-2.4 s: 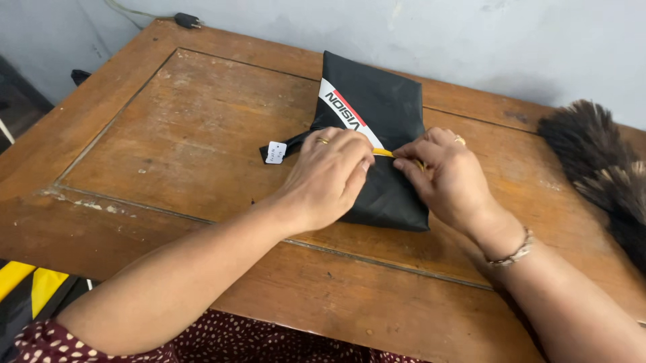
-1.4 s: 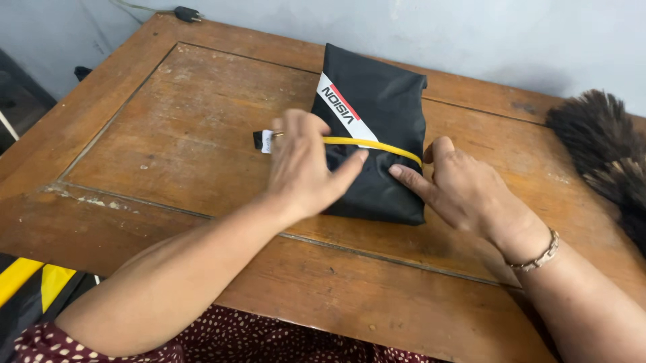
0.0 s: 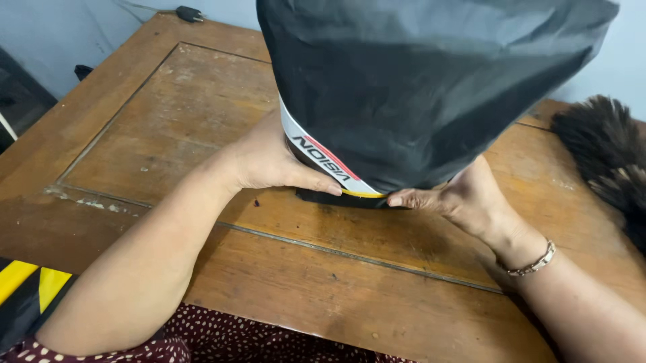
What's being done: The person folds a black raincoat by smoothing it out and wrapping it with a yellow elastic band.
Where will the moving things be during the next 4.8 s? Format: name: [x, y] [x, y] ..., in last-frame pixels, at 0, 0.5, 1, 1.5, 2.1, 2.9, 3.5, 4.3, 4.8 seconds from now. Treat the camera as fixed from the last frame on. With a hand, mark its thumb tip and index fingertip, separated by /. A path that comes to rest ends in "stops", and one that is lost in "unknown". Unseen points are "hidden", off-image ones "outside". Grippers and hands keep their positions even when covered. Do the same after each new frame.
folded black VISION raincoat with yellow band: [399, 106] [392, 111] [389, 102] [392, 110] [403, 112] [370, 130] [356, 130] [345, 136] [342, 115]
left hand: [339, 193]/[347, 130] [330, 194]/[344, 136] [365, 184]/[349, 113] [374, 168]/[336, 134] [372, 174]/[355, 138] [370, 191]/[351, 176] [370, 162]/[347, 180] [372, 201]/[347, 207] [343, 162]/[320, 173]
right hand: [390, 205]/[397, 181] [374, 201]/[384, 170] [402, 139]/[413, 140] [425, 139]/[422, 156] [448, 135]/[422, 144] [393, 221]/[405, 161] [390, 205]/[392, 169] [387, 204]/[380, 191] [392, 224]/[399, 114]

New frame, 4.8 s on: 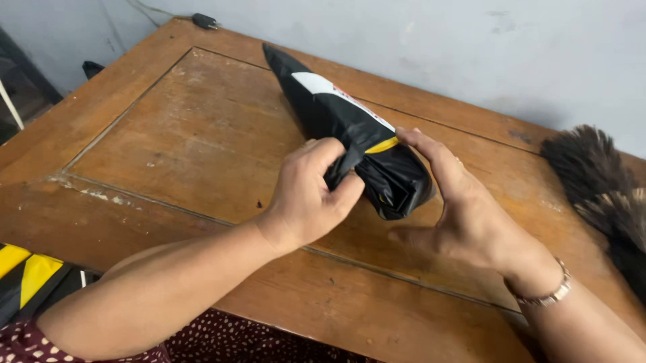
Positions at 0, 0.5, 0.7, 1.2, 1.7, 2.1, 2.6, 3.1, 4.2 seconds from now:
folded black VISION raincoat with yellow band: [353, 131] [353, 137] [357, 129] [383, 140] [391, 150] [385, 145] [375, 140] [386, 147] [378, 131]
left hand: [350, 175]/[328, 184] [357, 188]/[336, 195] [349, 172]/[337, 179] [372, 182]/[338, 182] [371, 182]/[367, 132] [417, 226]/[425, 173] [403, 233]/[417, 160] [394, 246]/[422, 144] [352, 212]/[355, 130]
right hand: [392, 237]/[404, 134] [390, 211]/[410, 146] [383, 206]/[409, 153] [365, 208]/[363, 190] [450, 164]/[447, 162] [428, 198]/[437, 201] [410, 190]/[414, 199] [437, 200]/[434, 205] [395, 216]/[407, 159]

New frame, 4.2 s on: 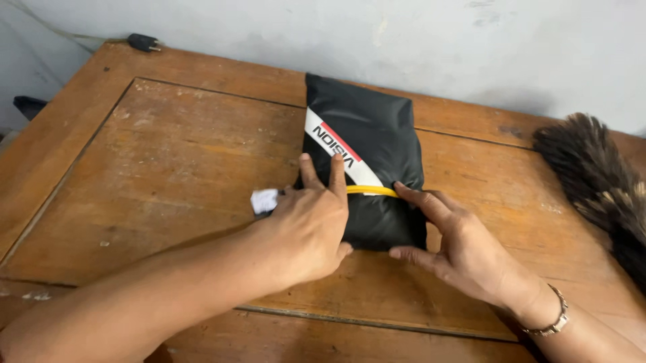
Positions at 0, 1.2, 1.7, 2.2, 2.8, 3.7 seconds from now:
folded black VISION raincoat with yellow band: [363, 164] [386, 152] [393, 157] [380, 161] [401, 155] [389, 165]
left hand: [345, 250]/[336, 156] [390, 215]/[374, 162] [382, 220]/[392, 168] [385, 210]/[387, 189] [357, 194]/[346, 161] [378, 226]/[364, 227]
right hand: [394, 255]/[399, 186] [412, 199]/[437, 187] [399, 213]/[394, 173] [413, 211]/[401, 193] [425, 212]/[435, 170] [413, 214]/[400, 181]

